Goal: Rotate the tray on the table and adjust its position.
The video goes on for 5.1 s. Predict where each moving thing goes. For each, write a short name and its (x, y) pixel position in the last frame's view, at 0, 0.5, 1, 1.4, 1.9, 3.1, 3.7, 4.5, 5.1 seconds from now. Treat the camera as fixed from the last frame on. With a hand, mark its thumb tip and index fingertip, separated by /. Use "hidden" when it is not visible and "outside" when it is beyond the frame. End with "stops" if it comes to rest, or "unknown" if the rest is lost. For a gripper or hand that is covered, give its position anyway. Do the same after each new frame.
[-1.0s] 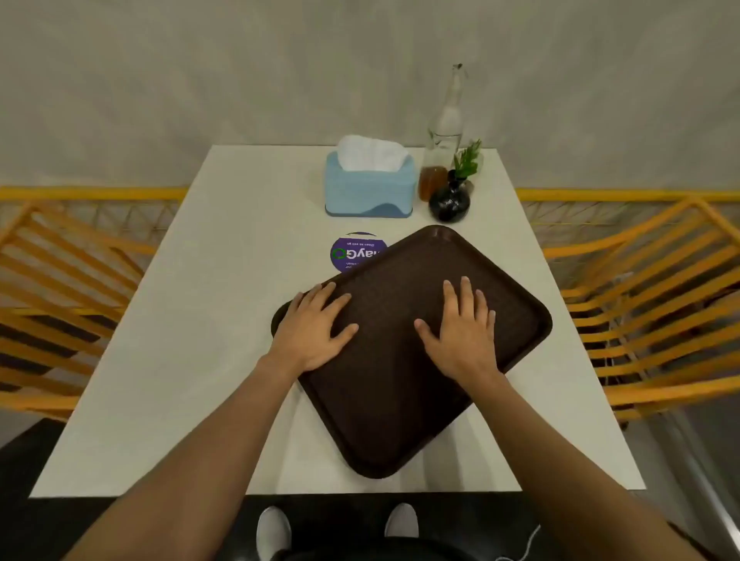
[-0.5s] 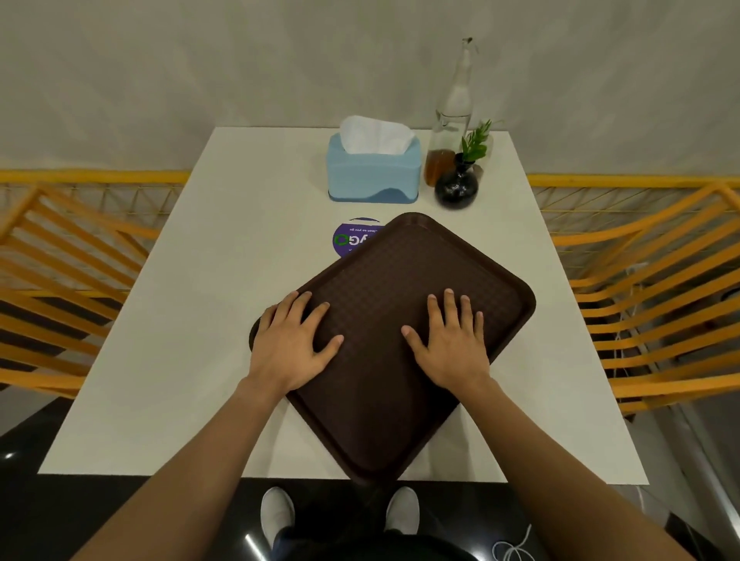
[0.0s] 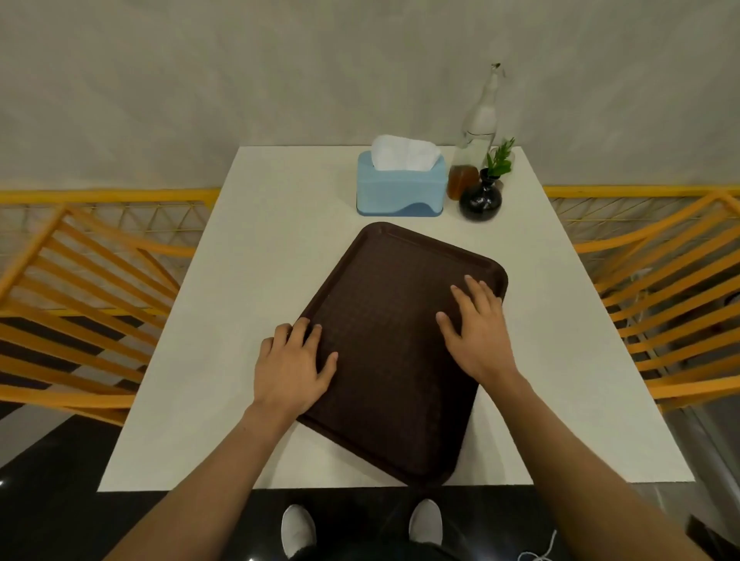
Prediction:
dark brown tray: (391, 345) (382, 343) (351, 336) (320, 330) (307, 328) (278, 312) (275, 317) (272, 320) (266, 281)
left hand: (333, 354)/(313, 333) (323, 333)/(311, 294) (282, 343)/(263, 306) (230, 341)/(225, 310) (208, 337)/(207, 309) (184, 323)/(179, 294) (183, 330)/(178, 300) (198, 304)/(188, 273) (353, 211)/(319, 166)
right hand: (441, 313)/(456, 287) (442, 355)/(477, 333) (406, 341)/(437, 313) (377, 320)/(398, 290) (378, 315)/(387, 297) (330, 310)/(359, 282) (319, 316)/(354, 287) (330, 293)/(360, 272) (417, 203)/(432, 183)

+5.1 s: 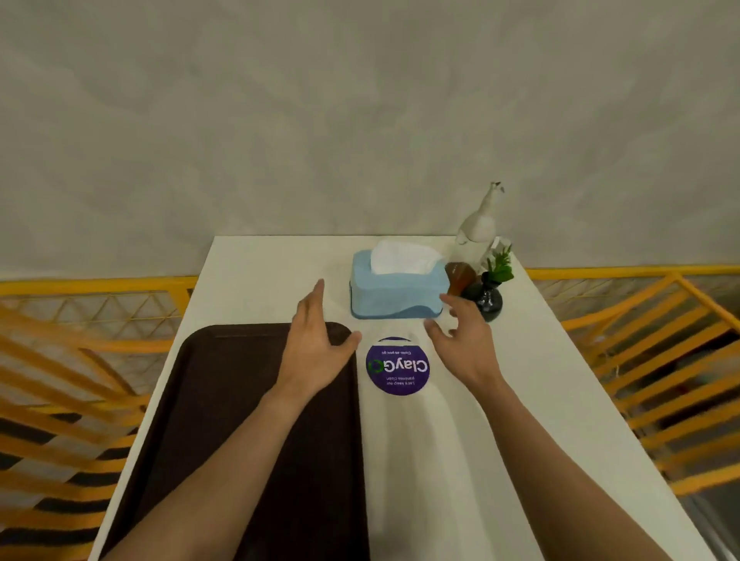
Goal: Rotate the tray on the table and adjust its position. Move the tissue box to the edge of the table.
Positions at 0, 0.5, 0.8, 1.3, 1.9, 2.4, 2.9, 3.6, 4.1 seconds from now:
light blue tissue box: (399, 283) (400, 284) (399, 281) (374, 267) (274, 263) (251, 257) (244, 241) (248, 235) (251, 234)
left hand: (359, 334)/(319, 282) (400, 305)/(340, 262) (399, 302)/(363, 269) (372, 289)/(336, 252) (256, 289)/(223, 247) (230, 279)/(199, 239) (229, 259)/(200, 224) (232, 252)/(206, 219) (233, 254)/(210, 222)
right hand: (427, 319)/(441, 295) (417, 306)/(442, 272) (417, 308)/(440, 277) (398, 296)/(418, 268) (295, 292)/(324, 265) (268, 286)/(296, 256) (262, 263)/(286, 237) (266, 253)/(288, 233) (267, 253)/(289, 231)

